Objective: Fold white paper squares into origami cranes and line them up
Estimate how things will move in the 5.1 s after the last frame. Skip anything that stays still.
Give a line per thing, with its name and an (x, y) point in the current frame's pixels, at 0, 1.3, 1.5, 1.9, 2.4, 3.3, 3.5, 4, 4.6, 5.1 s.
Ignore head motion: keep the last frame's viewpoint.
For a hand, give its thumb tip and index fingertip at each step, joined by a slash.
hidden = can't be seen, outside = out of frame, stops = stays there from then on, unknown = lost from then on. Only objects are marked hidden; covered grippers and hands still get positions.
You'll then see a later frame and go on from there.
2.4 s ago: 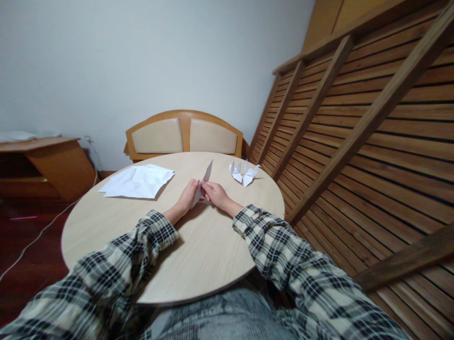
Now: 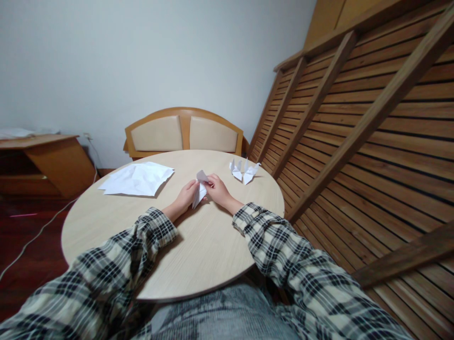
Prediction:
left hand: (202, 182)/(203, 184) (206, 184)/(205, 185) (207, 188)/(204, 186) (207, 188)/(207, 186) (208, 185)/(208, 190) (210, 184)/(207, 194) (209, 184)/(206, 194) (205, 181)/(204, 187) (201, 179)/(201, 187) (202, 179)/(199, 182)
right hand: (204, 184)/(199, 183) (205, 181)/(200, 184) (205, 179)/(206, 180) (205, 179)/(209, 186) (209, 175)/(213, 183) (209, 174)/(211, 184) (210, 173)/(211, 183) (209, 176)/(210, 184) (202, 177)/(204, 186) (202, 179)/(204, 187)

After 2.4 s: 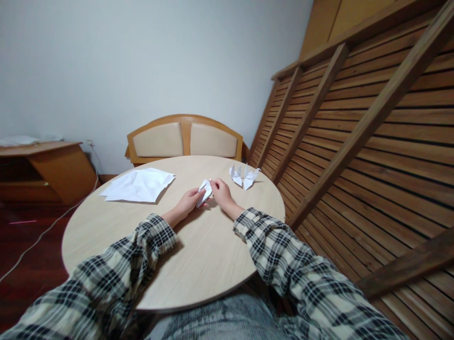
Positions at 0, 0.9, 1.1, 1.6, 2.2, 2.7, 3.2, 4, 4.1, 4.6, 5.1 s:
left hand: (208, 191)/(208, 196) (210, 191)/(207, 200) (209, 190)/(206, 200) (206, 188)/(204, 194) (201, 185)/(202, 193) (202, 186)/(199, 188) stops
right hand: (210, 181)/(213, 189) (209, 181)/(211, 190) (210, 179)/(211, 189) (209, 182)/(210, 191) (202, 184)/(204, 192) (202, 186)/(205, 193) (203, 188)/(206, 194) (202, 188)/(203, 185) (202, 188)/(202, 184) (203, 188)/(201, 185) (202, 188)/(206, 191)

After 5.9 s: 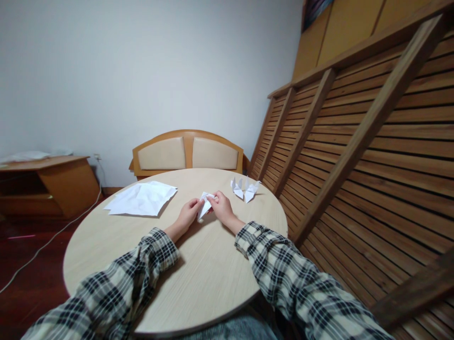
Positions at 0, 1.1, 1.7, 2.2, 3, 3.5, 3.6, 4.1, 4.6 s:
partly folded white origami paper: (205, 205) (206, 206) (201, 202) (200, 200) (203, 202) (206, 197) stops
left hand: (206, 201)/(204, 208) (207, 202)/(203, 210) (192, 192)/(191, 204) (203, 197)/(202, 206) (206, 202)/(205, 207) (209, 204)/(205, 214) (208, 202)/(204, 213) (207, 202)/(206, 206) (209, 205)/(208, 210)
right hand: (207, 197)/(210, 199) (206, 199)/(207, 204) (207, 199)/(208, 206) (206, 201)/(209, 208) (204, 201)/(206, 210) (208, 196)/(208, 204) (207, 196)/(208, 205) (205, 200)/(206, 205) (207, 201)/(208, 187)

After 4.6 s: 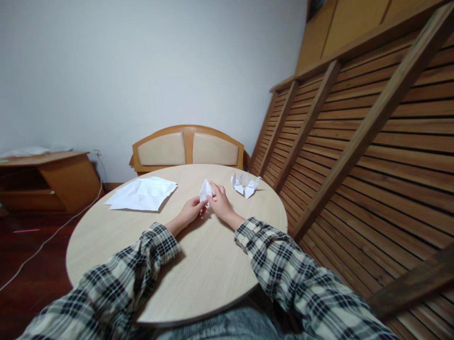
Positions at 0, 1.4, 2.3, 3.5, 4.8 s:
left hand: (210, 200)/(208, 205) (202, 197)/(202, 202) (201, 197)/(199, 203) (200, 194)/(199, 203) (205, 199)/(204, 199)
right hand: (208, 196)/(209, 182) (209, 194)/(205, 194) (212, 194)/(207, 193) (207, 191)/(210, 191) (208, 198)/(207, 197)

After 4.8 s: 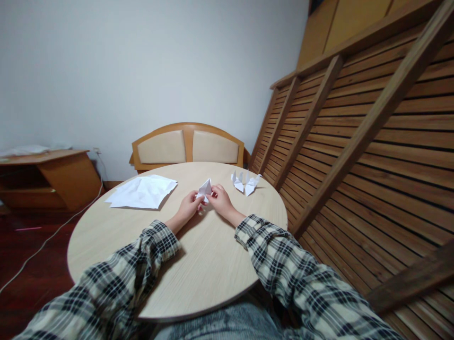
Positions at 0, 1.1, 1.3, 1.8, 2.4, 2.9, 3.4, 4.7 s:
left hand: (205, 197)/(204, 197) (204, 198)/(204, 198) (202, 199)/(204, 196) (197, 192)/(200, 196) (201, 194)/(200, 197) (205, 196)/(204, 197) stops
right hand: (208, 196)/(207, 195) (210, 197)/(201, 195) (208, 198)/(200, 197) (207, 198)/(199, 198) (207, 196)/(202, 199) (205, 191)/(211, 186) (204, 193)/(209, 199) (203, 194)/(204, 197)

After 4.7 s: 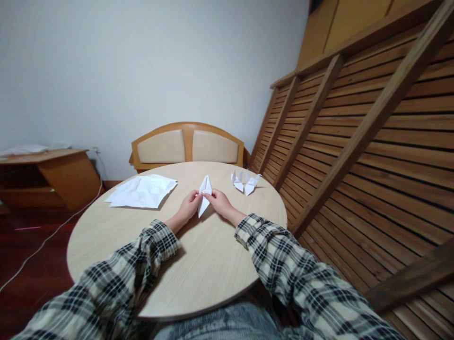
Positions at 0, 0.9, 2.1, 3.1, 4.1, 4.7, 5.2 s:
right hand: (203, 193)/(204, 196) (202, 194)/(207, 199) (202, 194)/(202, 193) (210, 189)/(211, 184) (213, 188)/(214, 177) (215, 185)/(214, 183) (212, 187)/(210, 185)

